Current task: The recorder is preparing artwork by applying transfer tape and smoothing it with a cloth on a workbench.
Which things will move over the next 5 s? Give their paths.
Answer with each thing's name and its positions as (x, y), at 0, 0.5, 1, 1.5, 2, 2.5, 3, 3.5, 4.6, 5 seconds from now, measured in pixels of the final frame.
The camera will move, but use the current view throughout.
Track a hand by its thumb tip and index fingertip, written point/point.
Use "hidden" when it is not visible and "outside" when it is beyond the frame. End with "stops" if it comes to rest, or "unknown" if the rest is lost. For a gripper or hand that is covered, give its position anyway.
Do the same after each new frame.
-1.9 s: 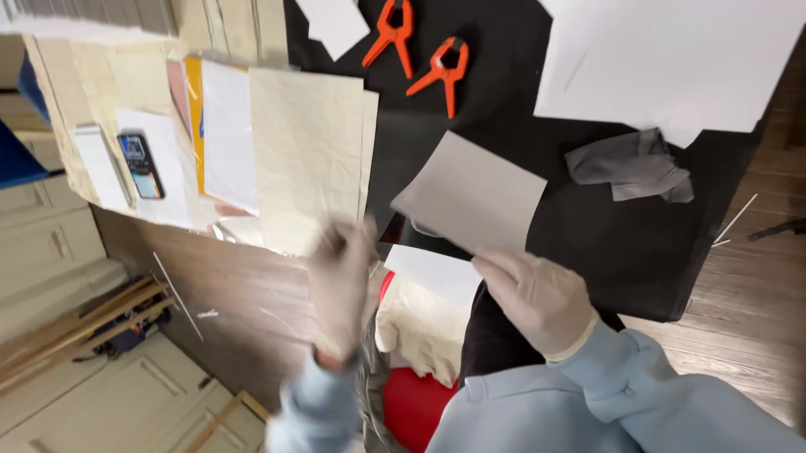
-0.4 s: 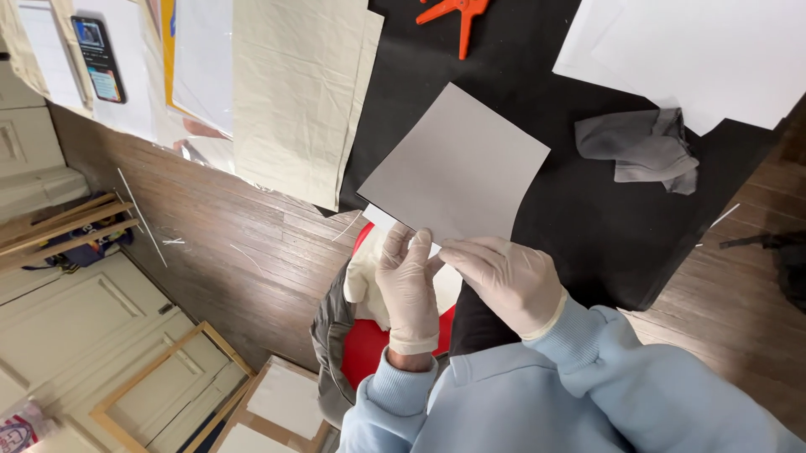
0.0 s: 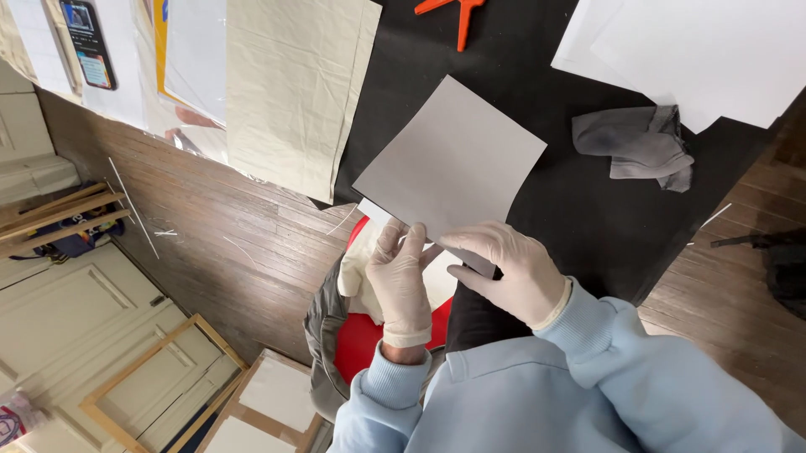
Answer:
white paper sheet: (451, 170) (450, 173) (432, 173) (424, 179) (422, 175) (419, 179) (427, 172) (431, 171) stops
dark gray cloth: (633, 146) (633, 146) (594, 139) (470, 129) (464, 120) (443, 101) (439, 105) (429, 113) (402, 138) (423, 127)
left hand: (418, 228)/(412, 213) (419, 230)/(415, 219) (410, 231)/(405, 213) (419, 236)/(416, 221) (416, 235)/(413, 220) (411, 235)/(408, 225) (410, 233)/(408, 224) (411, 234)/(409, 225) (405, 227)/(402, 215) (396, 227)/(393, 217)
right hand: (453, 266)/(448, 237) (502, 239)/(499, 213) (610, 156)/(602, 134) (498, 145)/(479, 124) (491, 136)/(471, 119) (473, 115)/(450, 101) (475, 122)/(450, 105) (470, 131)/(438, 110) (442, 154)/(410, 136) (463, 149)/(434, 134)

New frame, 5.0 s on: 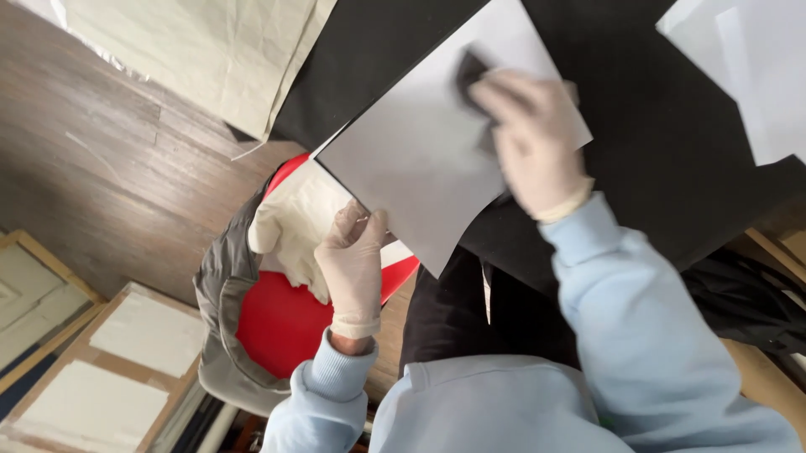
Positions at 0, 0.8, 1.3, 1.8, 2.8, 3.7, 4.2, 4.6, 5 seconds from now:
dark gray cloth: (476, 83) (458, 148) (515, 67) (439, 78) (478, 86) (415, 147) (481, 165) (491, 161) (473, 76)
left hand: (380, 213)/(376, 196) (383, 212)/(377, 192) (374, 213)/(370, 195) (375, 208)/(373, 192) (371, 203)/(365, 192) (373, 199)/(363, 191) stops
right hand: (500, 125)/(474, 94) (486, 177)/(455, 149) (514, 110)/(499, 79) (459, 115)/(433, 80) (484, 120)/(474, 89) (441, 168)/(423, 138) (487, 176)/(517, 92) (487, 170)/(494, 111) (481, 113)/(468, 86)

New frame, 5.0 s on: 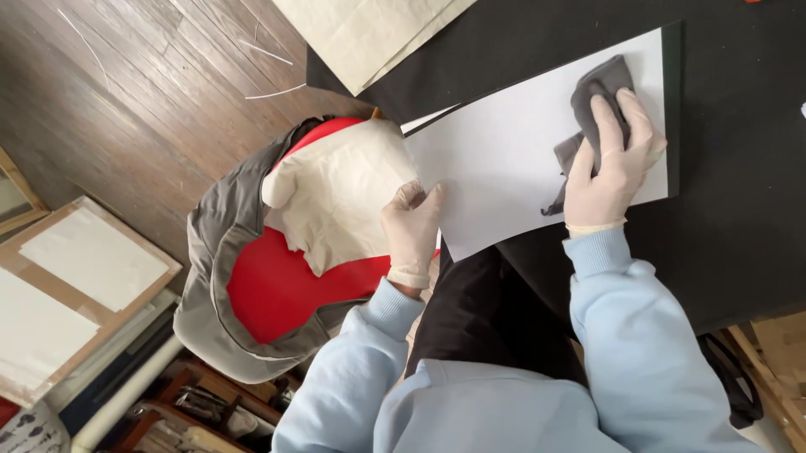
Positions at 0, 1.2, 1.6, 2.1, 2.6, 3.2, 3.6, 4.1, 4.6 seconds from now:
white paper sheet: (536, 145) (565, 139) (568, 138) (566, 140) (569, 139) (568, 136) (565, 137) (568, 135) (561, 141)
dark gray cloth: (594, 103) (537, 100) (488, 112) (542, 119) (523, 167) (536, 190) (547, 139) (456, 159) (613, 101)
left hand: (440, 192)/(428, 186) (459, 187)/(456, 191) (458, 185)/(453, 190) (451, 183)/(446, 185) (449, 182)/(441, 181) (449, 182)/(442, 181) (448, 181)/(442, 181) (411, 183)/(425, 174) (454, 189)/(447, 177)
right hand: (586, 141)/(588, 111) (540, 139)/(534, 107) (503, 149)/(488, 115) (562, 157)/(548, 131) (536, 195)/(515, 173) (554, 229)/(533, 213) (555, 174)/(539, 146) (468, 192)/(451, 166) (605, 138)/(609, 101)

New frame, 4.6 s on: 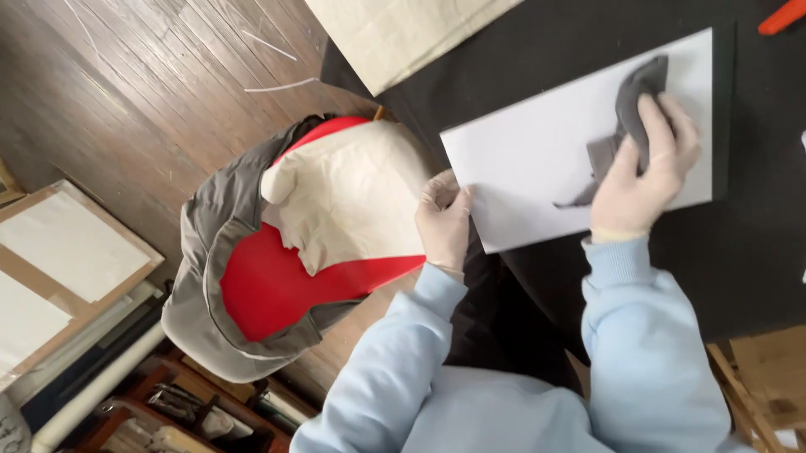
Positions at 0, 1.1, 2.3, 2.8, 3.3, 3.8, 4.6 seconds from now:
white paper sheet: (579, 143) (579, 141) (589, 149) (585, 155) (705, 254) outside outside
dark gray cloth: (635, 107) (608, 104) (615, 272) (632, 303) (644, 339) (669, 358) (656, 335)
left hand: (466, 185)/(459, 173) (463, 176)/(455, 172) (453, 190)/(442, 175) (454, 188)/(444, 192) (536, 297)/(551, 281) outside (374, 81)/(345, 68)
right hand: (623, 143)/(631, 106) (590, 135)/(601, 103) (619, 268)/(617, 251) (637, 295)/(642, 280) (656, 323)/(646, 312) (693, 358)/(681, 337) (683, 327)/(664, 311)

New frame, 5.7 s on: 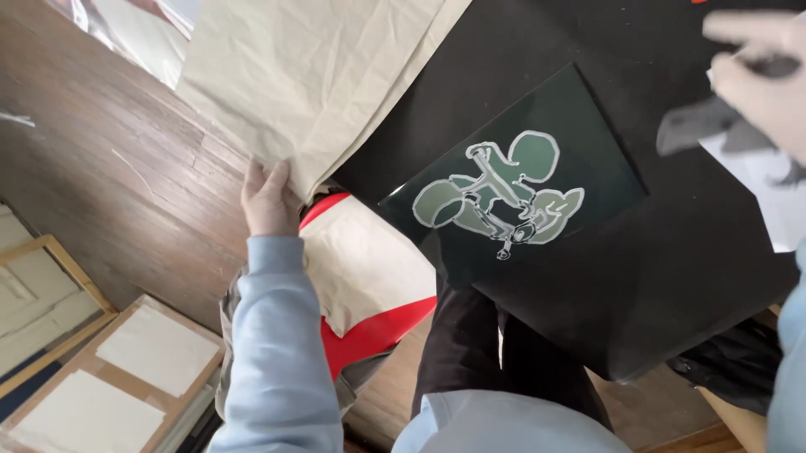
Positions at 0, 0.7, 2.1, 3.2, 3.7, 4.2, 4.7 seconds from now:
dark gray cloth: (718, 123) (724, 352) (517, 201) (539, 153) (544, 188) (576, 74) (542, 170)
folded beige paper: (309, 78) (448, 173) (528, 171) (518, 168) stops
left hand: (278, 162)/(270, 145) (361, 287)/(349, 260) (509, 219)/(487, 172) (521, 223)/(483, 176) (526, 221)/(489, 173) (533, 231)/(498, 184) (527, 240)/(526, 205)
right hand: (720, 66)/(715, 41) (744, 302)/(717, 290) (526, 225)/(513, 197) (535, 190)/(517, 173) (531, 199)/(518, 182) (567, 111)/(556, 91) (545, 192)/(514, 185)

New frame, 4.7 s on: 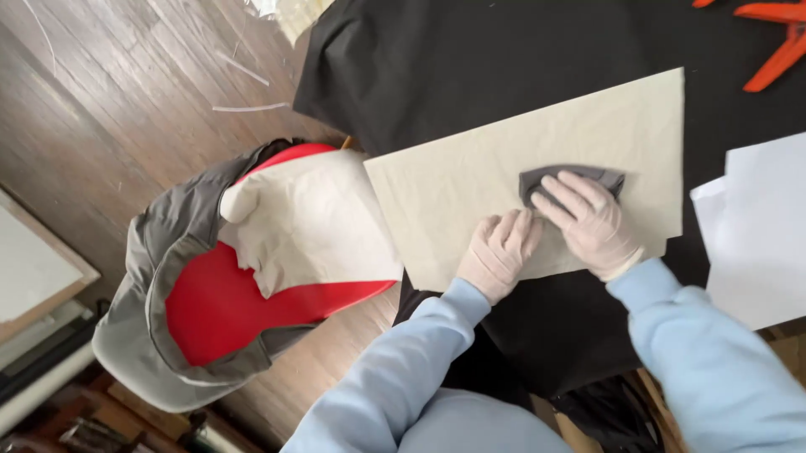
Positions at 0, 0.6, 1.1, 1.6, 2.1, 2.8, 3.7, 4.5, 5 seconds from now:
dark gray cloth: (567, 184) (531, 175) (416, 142) (642, 276) (617, 293) (585, 146) (472, 194) (456, 164) (468, 194)
folded beige paper: (529, 182) (529, 182) (529, 182) (544, 180) (553, 174) (586, 158) (602, 178) stops
left hand: (523, 245)/(537, 212) (547, 277)/(532, 215) (547, 277)/(538, 223) (430, 242)/(407, 220) (442, 247)/(432, 234) (463, 227)/(417, 203) (594, 140)/(618, 129) (584, 129)/(621, 135) (585, 118)/(625, 129)
right hand: (560, 206)/(536, 189) (530, 208)/(505, 192) (423, 176)/(394, 166) (660, 269)/(664, 247) (631, 288)/(637, 264) (571, 176)/(565, 149) (432, 193)/(442, 178) (411, 173)/(412, 154) (479, 183)/(461, 155)

